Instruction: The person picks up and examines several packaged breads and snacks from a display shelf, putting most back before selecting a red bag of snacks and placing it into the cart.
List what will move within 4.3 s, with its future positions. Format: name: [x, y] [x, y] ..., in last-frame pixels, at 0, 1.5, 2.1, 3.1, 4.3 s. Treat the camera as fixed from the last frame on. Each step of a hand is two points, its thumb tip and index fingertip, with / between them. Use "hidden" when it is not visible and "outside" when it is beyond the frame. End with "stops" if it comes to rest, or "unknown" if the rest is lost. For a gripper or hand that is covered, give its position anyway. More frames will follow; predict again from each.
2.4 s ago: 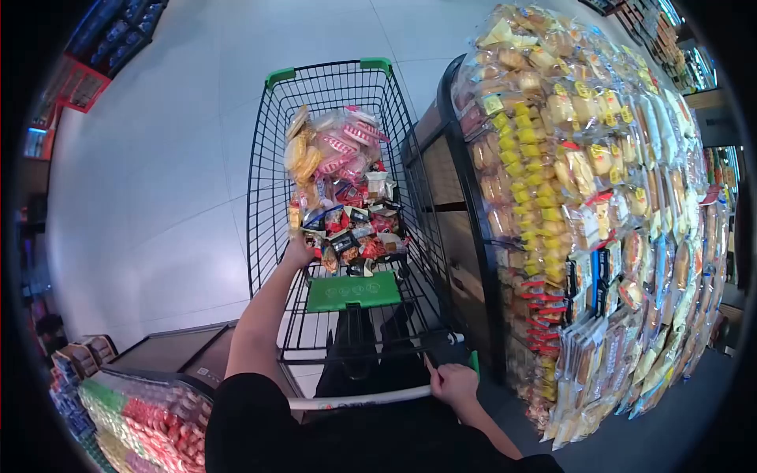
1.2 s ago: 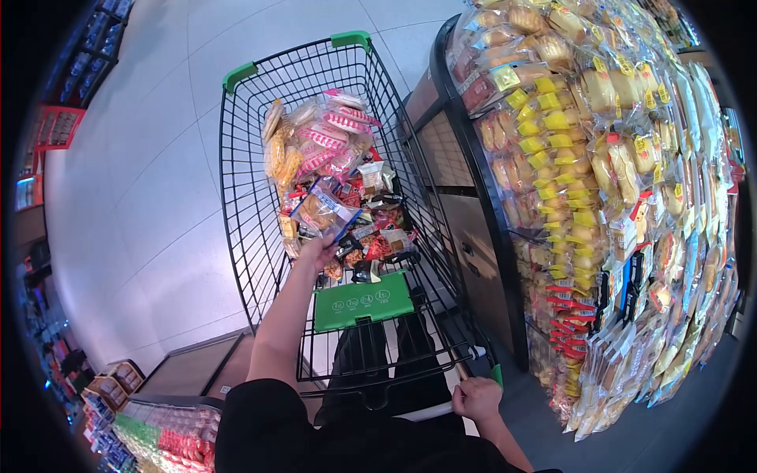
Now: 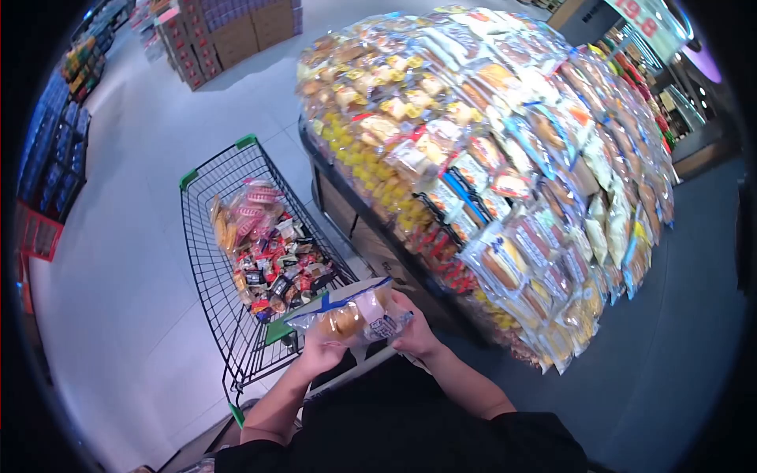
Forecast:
clear bread bag with blue edges: [351, 316] [441, 323] [509, 398] [507, 320] [585, 198]
left hand: [349, 333]/[349, 314] [371, 326]/[390, 300] [349, 337]/[420, 308] [430, 350]/[434, 308] [383, 345]/[390, 324]
right hand: [389, 341]/[383, 290] [429, 344]/[439, 321] [500, 379]/[503, 379] [460, 340]/[461, 325] [594, 200]/[598, 185]

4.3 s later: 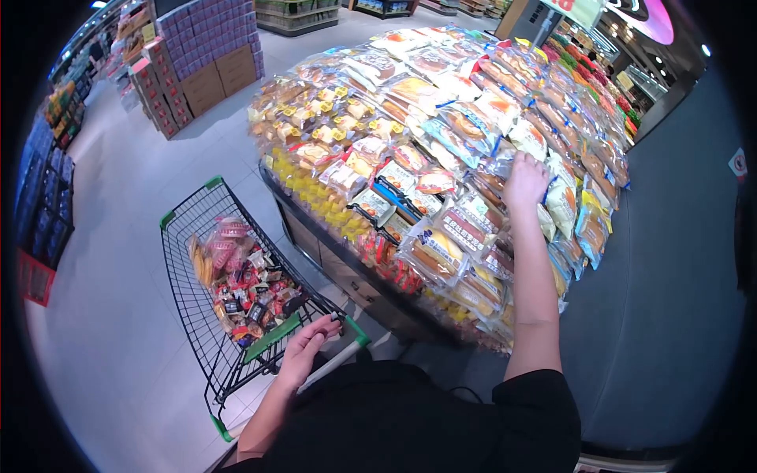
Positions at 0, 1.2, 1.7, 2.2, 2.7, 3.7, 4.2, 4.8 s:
clear bread bag with blue edges: hidden hidden hidden hidden [234, 272] [310, 289] [328, 336] [532, 156]
round white bun in pink wrapper: hidden [214, 243] [214, 243] [231, 258] stops
left hand: [322, 335]/[330, 317] [233, 304]/[234, 303] [207, 247]/[204, 242] [238, 277]/[236, 277] [234, 279]/[236, 277] [302, 333]/[283, 296] [285, 304]/[311, 303] [274, 338]/[299, 330]
right hand: [519, 177]/[521, 161] [318, 346]/[324, 349] [323, 345]/[329, 348] [319, 344]/[328, 348] [317, 345]/[327, 349] [351, 297]/[334, 275] [345, 328]/[328, 324] [540, 177]/[549, 156]

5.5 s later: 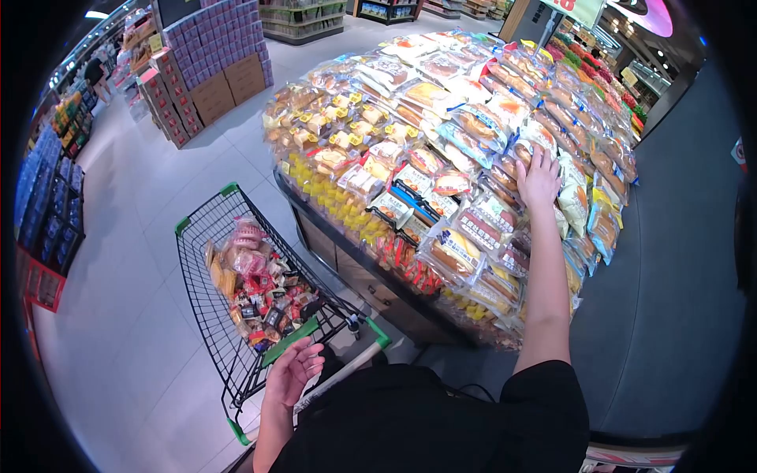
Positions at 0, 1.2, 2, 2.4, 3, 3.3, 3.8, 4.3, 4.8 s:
left hand: [292, 348]/[308, 341] [237, 310]/[243, 311] [250, 274]/[253, 276] [247, 282]/[249, 281] [232, 259]/[225, 254] [232, 268]/[222, 258] [235, 270]/[226, 261] [258, 298]/[257, 286] [257, 323]/[254, 310]
right hand: [519, 164]/[540, 148] [352, 350]/[364, 353] stops

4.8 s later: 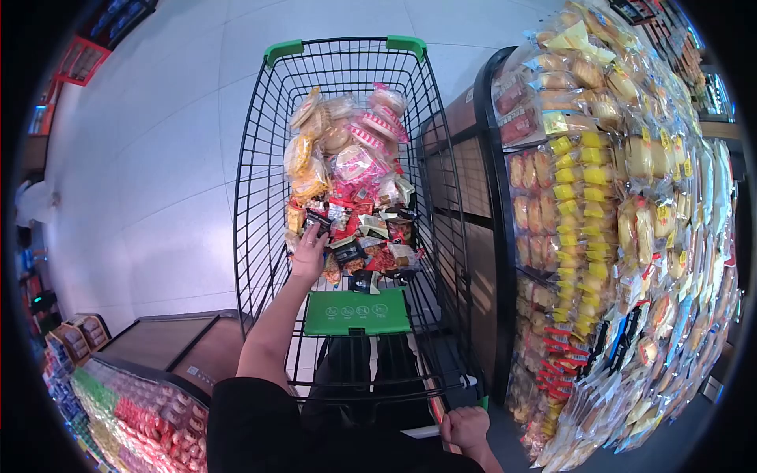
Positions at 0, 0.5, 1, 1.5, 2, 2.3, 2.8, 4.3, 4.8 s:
round white bun in pink wrapper: hidden hidden hidden hidden hidden [363, 167] [362, 169] outside [489, 470]
round white bun in pink wrapper: [356, 166] [356, 166] [356, 166] [356, 166] [349, 169] [351, 219] hidden [344, 222] [344, 222]
small black snack packet: [316, 223] [313, 242] [311, 260] hidden hidden hidden hidden hidden hidden
left hand: [321, 252]/[327, 234] [323, 244]/[327, 219] [318, 267]/[305, 250] [349, 218]/[341, 208] [335, 183]/[340, 186] [331, 222]/[325, 226] [370, 173]/[373, 179] outside/[488, 461] [454, 472]/[457, 458]
right hand: [448, 417]/[453, 423] [448, 417]/[454, 424] [448, 417]/[454, 424] [448, 416]/[454, 423] [447, 416]/[454, 423] [447, 415]/[455, 422] [448, 417]/[455, 424] outside/[515, 455] [513, 466]/[507, 446]

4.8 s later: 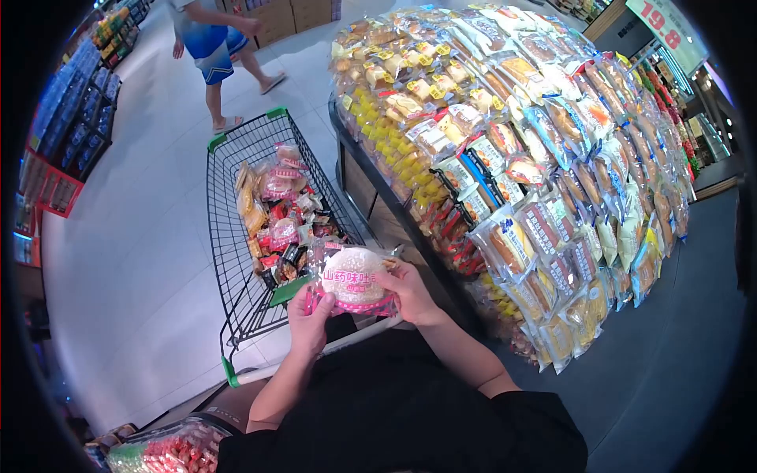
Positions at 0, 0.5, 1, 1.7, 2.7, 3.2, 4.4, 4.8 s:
round white bun in pink wrapper: [354, 279] [339, 273] [271, 237] [249, 182] [250, 175] stops
yellow pastry in clear wrapper: [254, 218] [254, 218] [254, 218] [254, 218] [244, 204] [245, 209] [250, 214] [251, 215]
left hand: [331, 294]/[329, 281] [314, 284]/[321, 285] [258, 252]/[261, 249] [247, 202]/[248, 201] [251, 213]/[254, 209] [265, 221]/[259, 206] [272, 213]/[264, 211] [276, 221]/[270, 219]
right hand: [379, 275]/[367, 262] [369, 286]/[374, 266] [367, 308]/[377, 312] [369, 306]/[377, 312] unknown

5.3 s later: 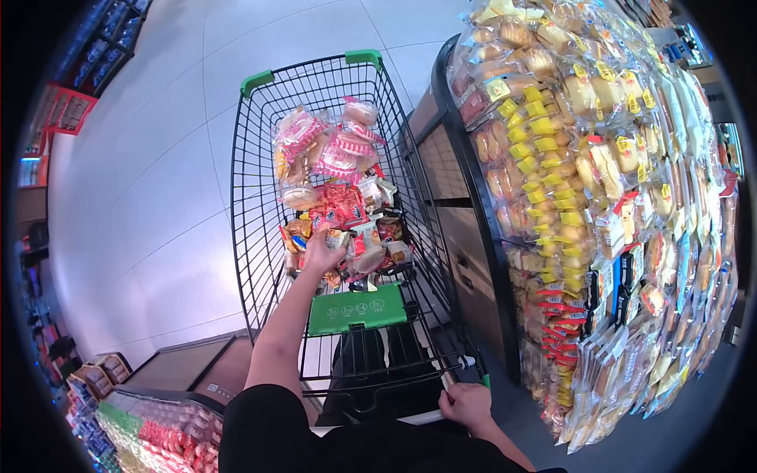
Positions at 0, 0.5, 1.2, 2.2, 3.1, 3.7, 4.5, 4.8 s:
small white and black cake packet: [336, 240] [343, 299] [371, 413] [437, 468] [482, 454] [660, 341] [653, 271] [658, 267]
red snack bag: [338, 207] [343, 224] stops
left hand: [344, 248]/[329, 231] [334, 311]/[346, 285] [395, 425]/[358, 392] outside/[444, 453] [472, 460]/[475, 420] [406, 414]/[406, 385] [396, 425]/[394, 401] [400, 425]/[398, 400]
right hand: [446, 393]/[455, 401] [443, 396]/[447, 393] [432, 351]/[427, 331] [457, 450]/outside [480, 455]/[509, 460] [636, 359]/[665, 345] [637, 286]/[658, 276] [638, 284]/[658, 276]

